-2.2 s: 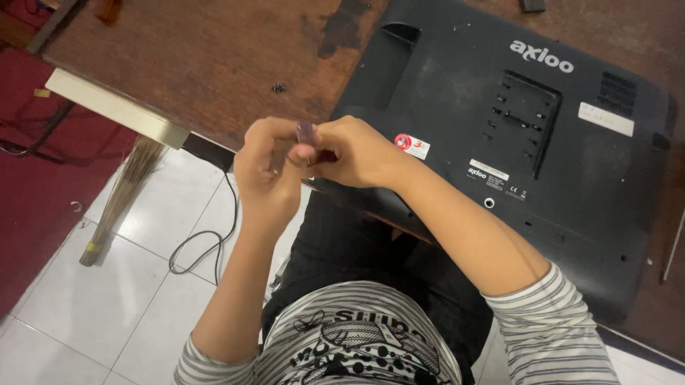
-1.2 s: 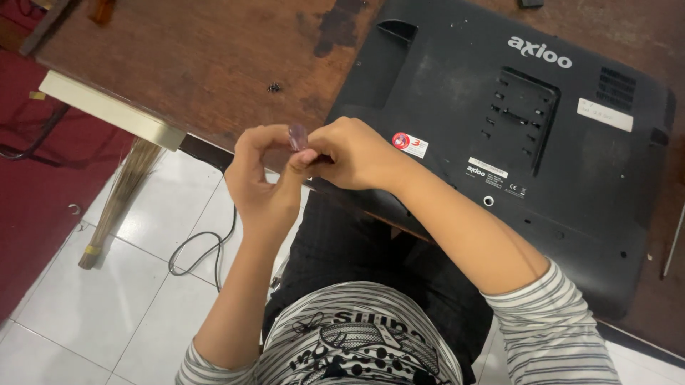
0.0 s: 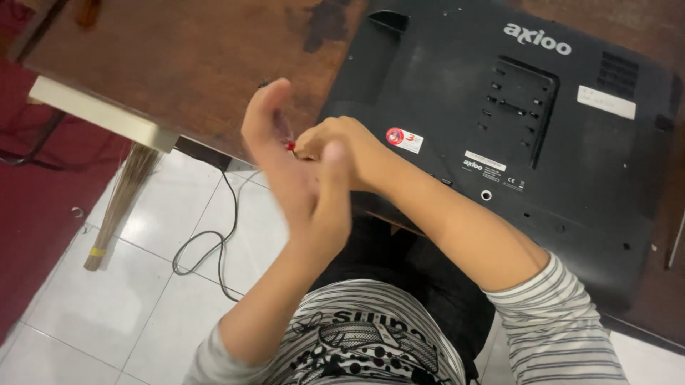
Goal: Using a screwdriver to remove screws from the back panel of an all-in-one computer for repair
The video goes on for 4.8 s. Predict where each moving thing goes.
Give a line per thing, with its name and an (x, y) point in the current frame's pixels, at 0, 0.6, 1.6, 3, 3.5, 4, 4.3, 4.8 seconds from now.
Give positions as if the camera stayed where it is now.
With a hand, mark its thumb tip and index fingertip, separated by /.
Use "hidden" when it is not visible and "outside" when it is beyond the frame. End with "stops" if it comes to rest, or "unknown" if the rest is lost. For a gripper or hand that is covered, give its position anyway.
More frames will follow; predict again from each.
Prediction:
screwdriver with clear and red handle: (289, 143) (305, 144) (312, 161) (316, 168) (293, 135) (314, 160) (311, 151) (298, 133)
left hand: (328, 145)/(278, 89) (309, 88)/(308, 145) (306, 147)/(318, 138) (342, 167)/(316, 158) (297, 90)/(281, 126) (323, 127)/(335, 175) (335, 119)/(330, 170) (274, 104)/(309, 117)
right hand: (316, 179)/(327, 162) (316, 156)/(327, 163) (326, 172)/(329, 174) (302, 167)/(322, 167) (293, 176)/(320, 170) (308, 178)/(305, 166) (294, 180)/(303, 168) (301, 172)/(312, 161)

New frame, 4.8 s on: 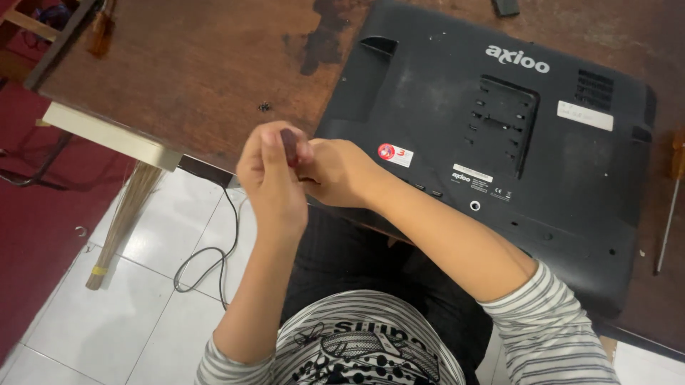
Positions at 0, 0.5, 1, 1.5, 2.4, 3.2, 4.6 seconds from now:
black Axioo all-in-one computer: (472, 138) (472, 138) (472, 138) (472, 138) (472, 138) (472, 138) (443, 161)
screwdriver with clear and red handle: (290, 153) (269, 138) (281, 156) (285, 167) (322, 148) (297, 178) (333, 71)
left hand: (264, 127)/(298, 138) (238, 111)/(276, 154) (229, 145)/(309, 129) (285, 169)/(297, 162) (246, 174)/(258, 170) (254, 170)/(270, 170) (342, 220)/(341, 199)
right hand: (295, 189)/(305, 178) (324, 130)/(284, 93) (271, 161)/(299, 154) (297, 153)/(283, 153) (325, 164)/(334, 148) (281, 195)/(283, 169) (317, 95)/(323, 95)

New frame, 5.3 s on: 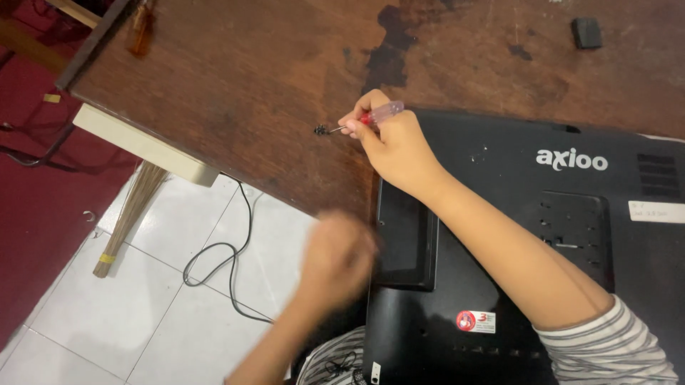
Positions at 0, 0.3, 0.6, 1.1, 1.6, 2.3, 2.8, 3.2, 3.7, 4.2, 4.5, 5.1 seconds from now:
screwdriver with clear and red handle: (367, 119) (383, 114) (402, 111) (480, 177) (475, 176) (447, 209) (434, 206) (429, 204) (420, 191) (411, 190) (413, 187) (407, 194)
small black screw: (323, 132) (330, 130) (346, 133) (393, 211) (396, 214) (391, 213) (388, 212) (387, 212) (386, 211) hidden hidden hidden
left hand: (373, 242)/(372, 239) (323, 147)/(318, 131) (333, 149)/(327, 132) (391, 211)/(383, 195) (395, 220)/(391, 215) (390, 218)/(384, 215) (383, 217)/(384, 212) (367, 217)/(383, 212) (366, 215)/(383, 213) (367, 212)/(382, 206) stops
right hand: (345, 121)/(353, 121) (364, 115)/(370, 117) (381, 111)/(385, 118) (460, 177)/(455, 183) (454, 178)/(450, 187) (425, 207)/(425, 208) (412, 204)/(413, 205) (406, 203)/(409, 202) (402, 196)/(407, 194) (392, 200)/(395, 204) (396, 198)/(392, 206) (390, 204)/(397, 205)

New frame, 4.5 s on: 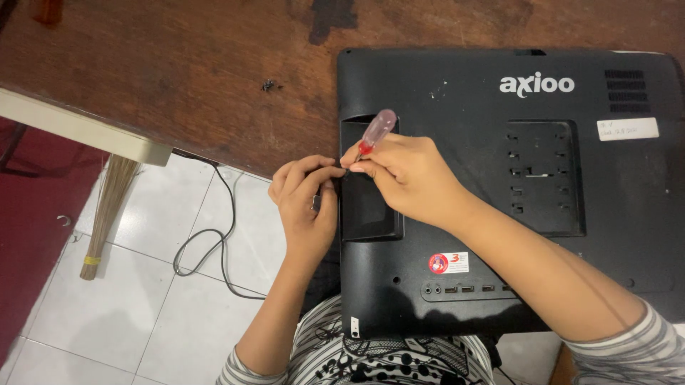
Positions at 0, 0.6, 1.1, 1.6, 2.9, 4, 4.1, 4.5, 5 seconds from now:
screwdriver with clear and red handle: (366, 147) (363, 155) (338, 157) (354, 152) (347, 144) (348, 152) (353, 146) (372, 149) (344, 169)
left hand: (329, 180)/(344, 174) (333, 181)/(343, 175) (348, 181)/(345, 180) (353, 181)/(347, 176) (350, 176)/(346, 174) (354, 156)/(362, 138) (355, 156)/(368, 143) (365, 151)/(383, 142) (342, 169)/(361, 182)
right hand: (350, 160)/(347, 170) (346, 168)/(354, 169) (347, 170)/(342, 169) (345, 176)/(351, 168) (346, 174)/(347, 168) (352, 174)/(343, 171) (352, 175)/(348, 174) (399, 171)/(381, 110) (390, 166)/(329, 184)

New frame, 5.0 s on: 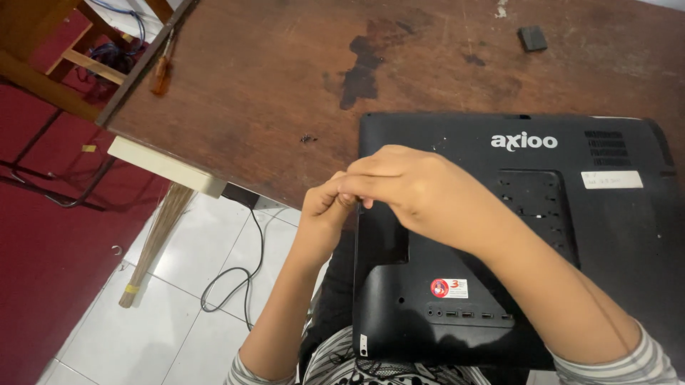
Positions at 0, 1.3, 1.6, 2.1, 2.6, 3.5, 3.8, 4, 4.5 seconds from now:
screwdriver with clear and red handle: (353, 189) (353, 186) (355, 187) (357, 188) (352, 177) (366, 198) (344, 186) (337, 193) (351, 197)
left hand: (352, 190)/(368, 205) (355, 180)/(357, 196) (360, 180)/(360, 185) (357, 172)/(370, 194) (365, 186)/(351, 199) (355, 184)/(376, 196) (347, 195)/(356, 166) (334, 202)/(353, 180) (362, 190)/(370, 202)
right hand: (386, 187)/(340, 195) (355, 195)/(352, 187) (362, 193)/(362, 185) (375, 203)/(361, 184) (365, 194)/(370, 190) (366, 192)/(372, 191) (342, 182)/(350, 186) (346, 184)/(349, 195) (363, 175)/(378, 196)

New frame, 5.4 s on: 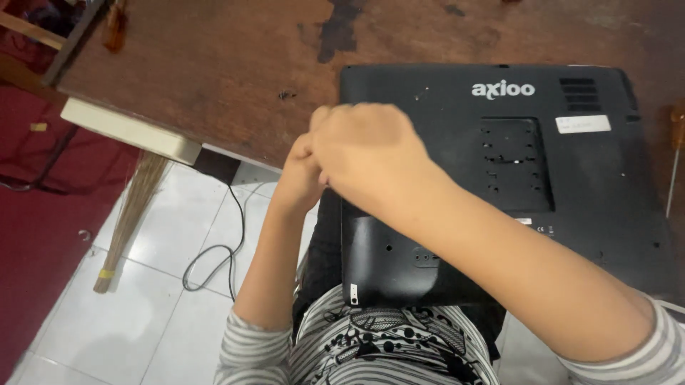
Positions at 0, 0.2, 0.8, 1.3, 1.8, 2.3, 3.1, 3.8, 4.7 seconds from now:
black Axioo all-in-one computer: (493, 174) (493, 174) (493, 174) (489, 181) (490, 172) (495, 132) stops
screwdriver with clear and red handle: (324, 153) (323, 149) (356, 149) (570, 221) (603, 196) (551, 122) (418, 215) (416, 214) (413, 212)
left hand: (352, 147)/(331, 159) (330, 145)/(320, 162) (320, 124)/(323, 102) (398, 80)/(398, 66) (397, 105)/(386, 73) (355, 139)/(348, 106) (402, 219)/(407, 220) (394, 211)/(398, 222) (396, 211)/(406, 217)
right hand: (333, 160)/(335, 140) (341, 168)/(319, 153) (357, 163)/(348, 143) (584, 237)/(593, 234) (626, 209)/(630, 208) (578, 136)/(565, 131) (476, 216)/(432, 230) (464, 213)/(427, 228) (463, 208)/(429, 222)

